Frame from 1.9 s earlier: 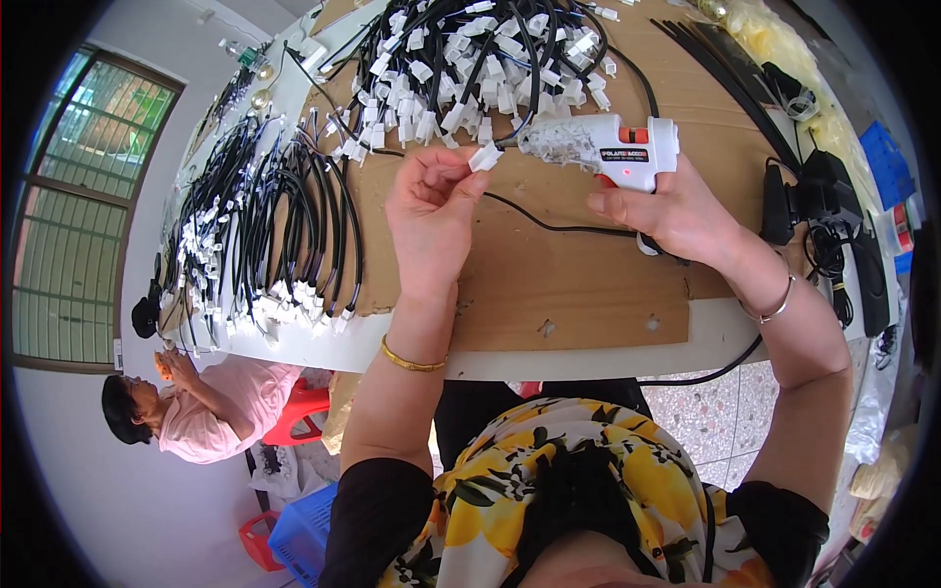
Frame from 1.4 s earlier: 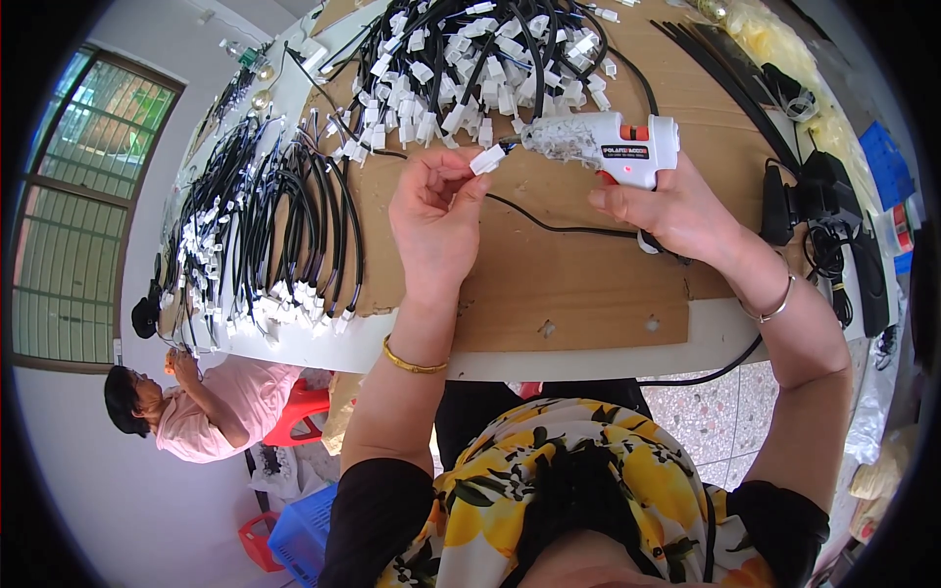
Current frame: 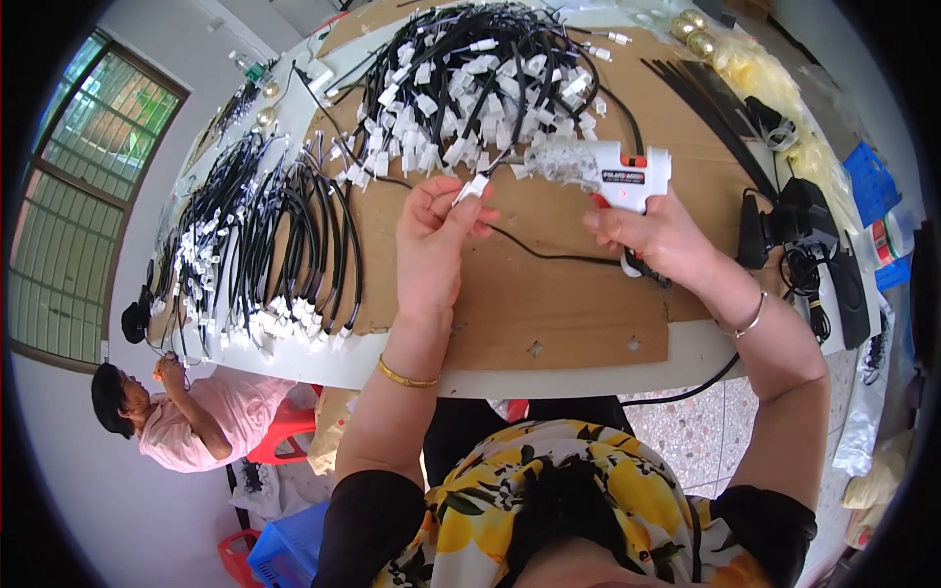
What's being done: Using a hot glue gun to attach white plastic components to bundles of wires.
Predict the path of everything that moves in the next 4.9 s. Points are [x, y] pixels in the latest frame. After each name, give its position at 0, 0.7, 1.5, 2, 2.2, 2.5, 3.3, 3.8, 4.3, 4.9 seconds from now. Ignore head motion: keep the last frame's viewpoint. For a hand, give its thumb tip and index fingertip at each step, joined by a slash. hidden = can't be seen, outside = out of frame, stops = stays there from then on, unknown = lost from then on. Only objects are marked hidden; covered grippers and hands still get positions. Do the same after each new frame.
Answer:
white hot glue gun: [613, 172] [606, 182] [601, 188] [596, 192] [595, 192] [597, 192] [596, 194] [593, 197] [602, 193] [634, 159]
black wire with white connector: [520, 96] [527, 108] [514, 109] hidden hidden hidden [505, 108] [503, 107] [522, 113] [515, 115]
left hand: [471, 198]/[465, 188] [459, 192]/[476, 188] [447, 192]/[477, 202] unknown
right hand: [592, 219]/[595, 203] [589, 228]/[591, 214] [583, 233]/[589, 215] [583, 243]/[588, 221] [581, 244]/[588, 219] [581, 243]/[586, 217] [580, 243]/[584, 216] [575, 245]/[583, 223] [578, 245]/[584, 221] [612, 197]/[602, 192]

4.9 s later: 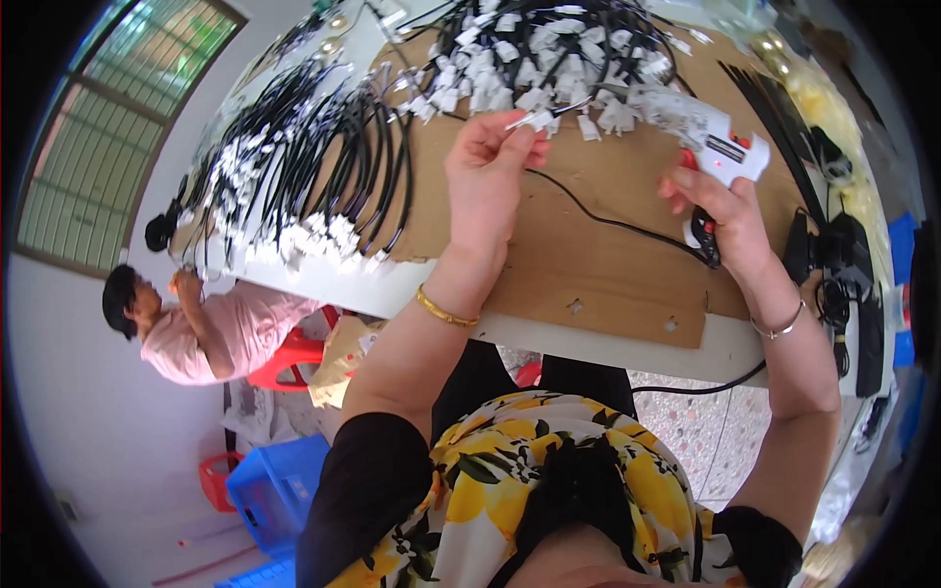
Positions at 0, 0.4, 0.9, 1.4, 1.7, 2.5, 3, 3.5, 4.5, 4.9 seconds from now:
white hot glue gun: [713, 143] [733, 130] [731, 132] [719, 133] [716, 133] [707, 136] [706, 138] [701, 139] [683, 144] [686, 144]
black wire with white connector: [606, 73] [547, 89] [461, 122] [375, 166] [421, 180] [414, 165] [413, 171] [409, 176] [415, 172] [409, 149]
left hand: [525, 129]/[522, 117] outside [263, 29]/[266, 27] [354, 217]/[354, 209] [390, 268]/[374, 258] [369, 264]/[363, 264] [376, 260]/[369, 272] [374, 260]/[371, 283] [413, 117]/[402, 106] [383, 98]/[372, 92]
right hand: [687, 172]/[676, 167] [704, 146]/[692, 148] [701, 147]/[693, 147] [692, 156]/[683, 159] [689, 156]/[680, 163] [684, 164]/[675, 175] [683, 163]/[675, 178] [681, 167]/[675, 180] [662, 176]/[659, 180] [664, 177]/[661, 178]

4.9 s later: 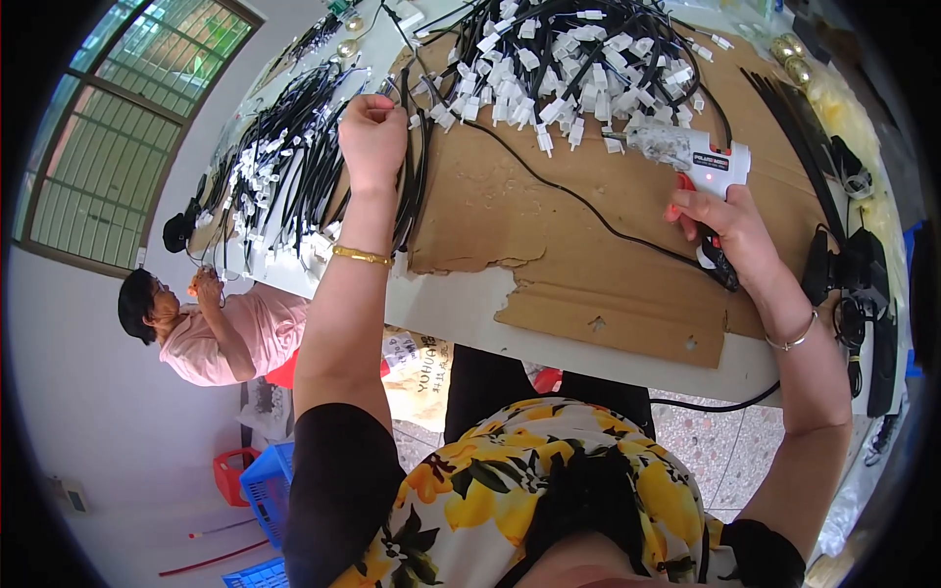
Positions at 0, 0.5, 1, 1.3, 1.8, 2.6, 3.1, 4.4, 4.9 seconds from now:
white hot glue gun: [703, 160] [698, 158] [702, 162] [700, 162] [700, 164] [690, 163] [695, 154] [703, 165] [751, 144]
black wire with white connector: [425, 169] [430, 191] stops
black wire with white connector: hidden hidden hidden [452, 28] [430, 22] outside [716, 56] [725, 66] [749, 75]
left hand: [397, 110]/[387, 105] [402, 118]/[399, 114] [433, 76]/[438, 74] [439, 76]/[445, 73] [415, 53]/[417, 58] outside outside [464, 40]/[463, 32] [626, 1]/outside
right hand: [681, 194]/[678, 194] [679, 196]/[674, 190] [682, 194]/[681, 198] [678, 196]/[677, 197] [677, 200]/[676, 198] [669, 203]/[667, 192] [677, 193]/[675, 193] [679, 203]/[681, 198] [722, 160]/[711, 170]

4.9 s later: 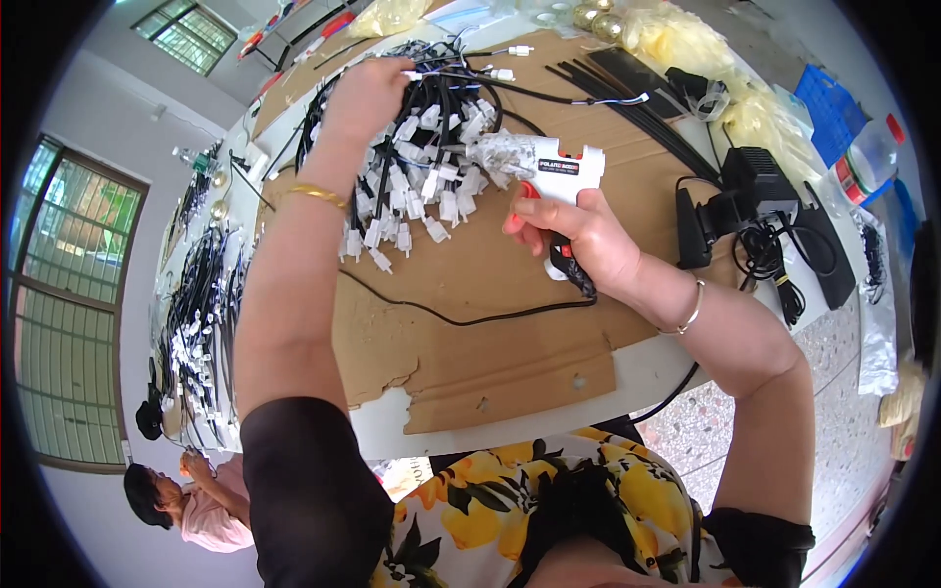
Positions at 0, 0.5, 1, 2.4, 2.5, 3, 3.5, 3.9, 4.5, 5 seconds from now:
white hot glue gun: [550, 166] [540, 153] [537, 160] [482, 276] [473, 265] [380, 219] [394, 229] [388, 249] stops
black wire with white connector: [522, 91] [527, 80] [257, 68] hidden hidden hidden hidden hidden hidden hidden
long black glue stick: hidden hidden hidden hidden hidden hidden [638, 87] [564, 34] [551, 227] [576, 215]
left hand: [403, 75]/[406, 63] [382, 62]/[383, 65] [272, 105]/[270, 116] [517, 331]/[498, 294] [520, 325]/[496, 282] [427, 279]/[400, 226] [435, 290]/[420, 237] [428, 282]/[428, 237] [443, 278]/[433, 248] [458, 278]/[436, 255]
right hand: [524, 205]/[520, 218] [520, 190]/[511, 194] [516, 198]/[511, 202] [464, 335]/[428, 240] [458, 329]/[423, 230] [619, 85]/[628, 69] [680, 112]/[677, 102] [674, 58]/[673, 48] [713, 257]/[702, 235] [751, 251]/[740, 229]

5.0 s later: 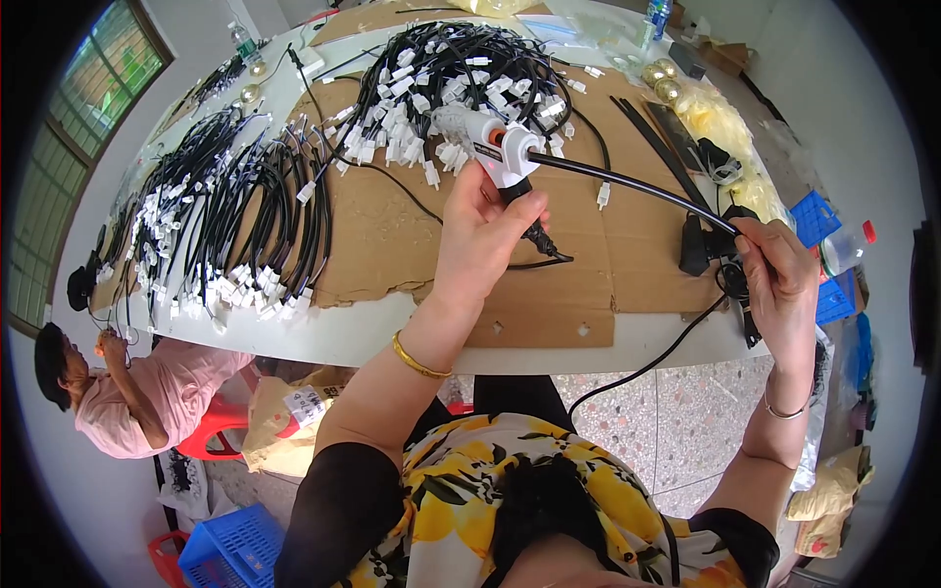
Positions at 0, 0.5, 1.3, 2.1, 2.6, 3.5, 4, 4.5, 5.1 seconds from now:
white hot glue gun: [493, 147] [501, 147] [542, 164] [560, 154] [611, 118] [661, 128] [660, 118] [653, 77] [580, 104]
long black glue stick: [640, 185] [673, 206] [661, 230] [720, 235] [716, 186] [740, 211] [727, 182] [727, 144] [701, 147]
black wire with white connector: [597, 134] [597, 134] [597, 134] [597, 134] [595, 131] [592, 127] [580, 122] [409, 119] [446, 126]
left hand: [538, 193]/[521, 174] [547, 200]/[523, 171] [571, 223]/[546, 186] [571, 214]/[555, 153] [591, 174]/[555, 126] [602, 182]/[592, 178] [572, 169]/[570, 162] [427, 154]/[423, 140] [446, 167]/[451, 164]
right hand: [750, 242]/[745, 226] [787, 275]/[789, 259] [714, 267]/[724, 267] [576, 254]/[580, 198] [602, 165]/[581, 147] [657, 160]/[617, 129] [652, 161]/[616, 121] [649, 114]/[612, 81] [574, 137]/[544, 124]

